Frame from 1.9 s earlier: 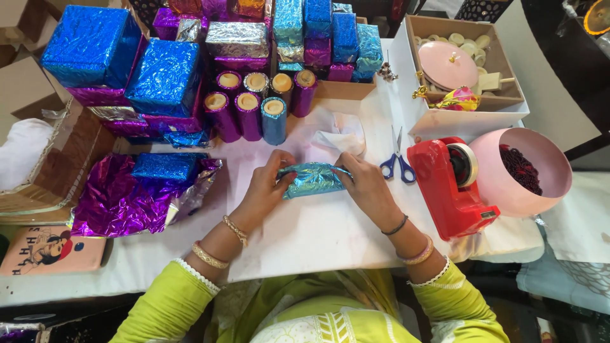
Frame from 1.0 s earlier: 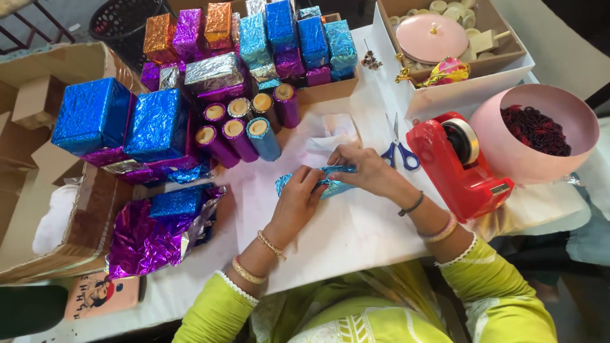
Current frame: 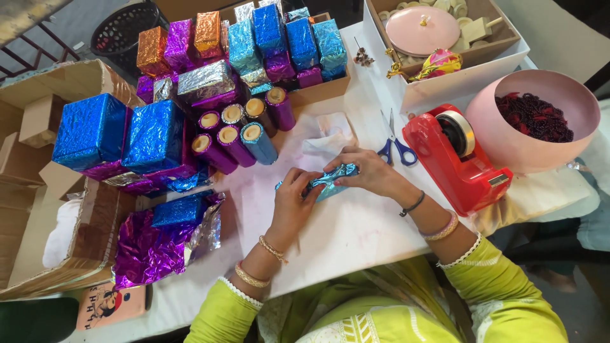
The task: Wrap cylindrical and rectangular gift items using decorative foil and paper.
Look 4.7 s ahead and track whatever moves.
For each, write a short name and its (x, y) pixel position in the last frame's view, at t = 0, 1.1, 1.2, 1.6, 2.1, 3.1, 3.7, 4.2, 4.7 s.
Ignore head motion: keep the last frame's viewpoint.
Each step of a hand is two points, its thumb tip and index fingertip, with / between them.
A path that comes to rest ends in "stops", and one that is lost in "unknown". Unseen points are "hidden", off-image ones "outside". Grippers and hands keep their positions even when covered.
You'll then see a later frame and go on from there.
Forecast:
light blue foil-wrapped cylinder: (318, 183) (318, 187) (318, 187) (319, 189) (320, 187) (323, 191) (310, 196) stops
left hand: (323, 187)/(320, 175) (323, 183)/(317, 182) (323, 183)/(317, 182) (321, 185)/(329, 179) (322, 188)/(331, 181) (312, 184)/(317, 175) (285, 197)/(283, 184) (300, 203)/(297, 186) (296, 200)/(291, 197)
right hand: (337, 186)/(326, 170) (335, 180)/(331, 170) (335, 180)/(331, 169) (335, 174)/(336, 166) (346, 166)/(345, 158) (334, 183)/(329, 178) (333, 186)/(326, 184) stops

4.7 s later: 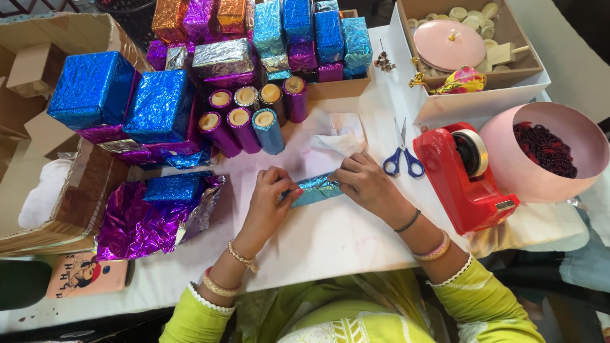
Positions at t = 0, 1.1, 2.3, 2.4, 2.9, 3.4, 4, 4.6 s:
light blue foil-wrapped cylinder: (317, 189) (315, 189) (316, 186) (316, 186) (324, 185) (325, 185) (330, 184) (329, 180)
left hand: (300, 193)/(295, 189) (291, 197)/(287, 189) (326, 211)/(323, 182) (325, 210)/(323, 180) (318, 189)/(322, 181) (316, 190)/(320, 182) (314, 189)/(321, 181) (315, 185)/(320, 178)
right hand: (340, 184)/(333, 179) (341, 182)/(335, 178) (341, 177)/(335, 174) (341, 176)/(335, 173) (342, 172)/(336, 168) (368, 151)/(361, 146) (517, 182)/(521, 174) (489, 132)/(491, 127)

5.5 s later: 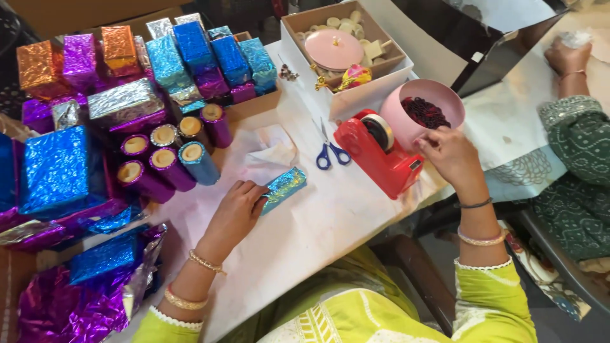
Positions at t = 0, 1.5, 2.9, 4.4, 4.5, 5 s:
right hand: (418, 142)/(420, 140) (420, 174)/(424, 172) (274, 183)/(274, 179) (274, 186)/(273, 180) (276, 188)/(272, 180) (272, 183)/(271, 184)

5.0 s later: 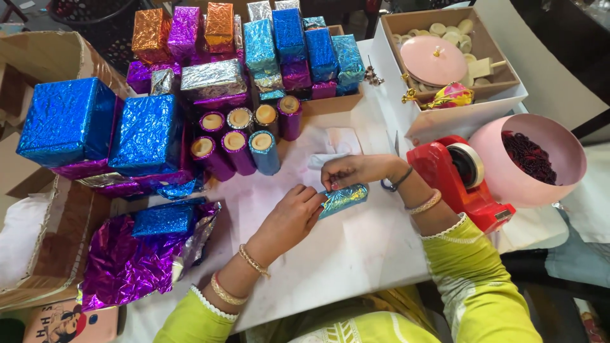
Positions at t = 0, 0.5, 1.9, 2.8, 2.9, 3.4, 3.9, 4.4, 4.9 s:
light blue foil-wrapped cylinder: (334, 202) (335, 199) (312, 175) (317, 190) (318, 191) stops
left hand: (320, 212)/(322, 203) (321, 207)/(320, 190) (316, 199)/(285, 169) (315, 188)/(303, 164) (316, 183)/(304, 160) (313, 172)/(310, 159) (307, 176)/(297, 158) (313, 180)/(304, 163) (316, 181)/(304, 161)
right hand: (332, 190)/(331, 190) (340, 172)/(334, 171) (317, 178)/(320, 143) (317, 201)/(311, 165) (321, 188)/(316, 161) (320, 175)/(323, 161) (324, 174)/(323, 154) (324, 176)/(317, 156) (326, 175)/(321, 164)

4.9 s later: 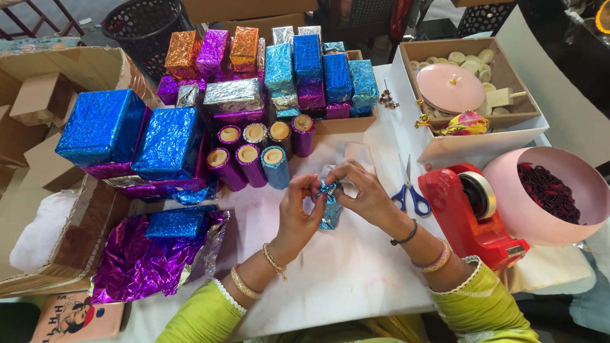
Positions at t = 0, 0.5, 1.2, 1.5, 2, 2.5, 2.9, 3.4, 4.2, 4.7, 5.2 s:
left hand: (325, 197)/(314, 177) (326, 197)/(320, 182) (324, 198)/(321, 188) stops

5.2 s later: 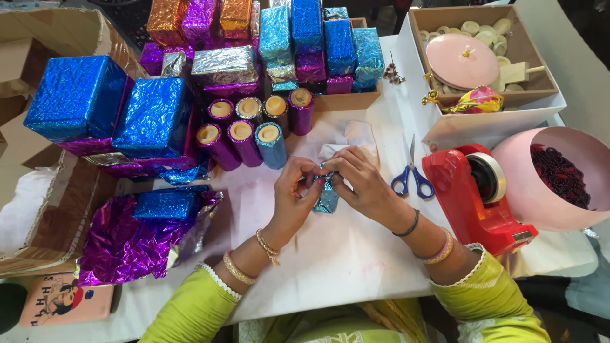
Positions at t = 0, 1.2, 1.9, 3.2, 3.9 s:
right hand: (334, 178)/(325, 169) (335, 179)/(329, 170) (332, 185)/(325, 173) (331, 189)/(326, 182) (329, 194)/(327, 183)

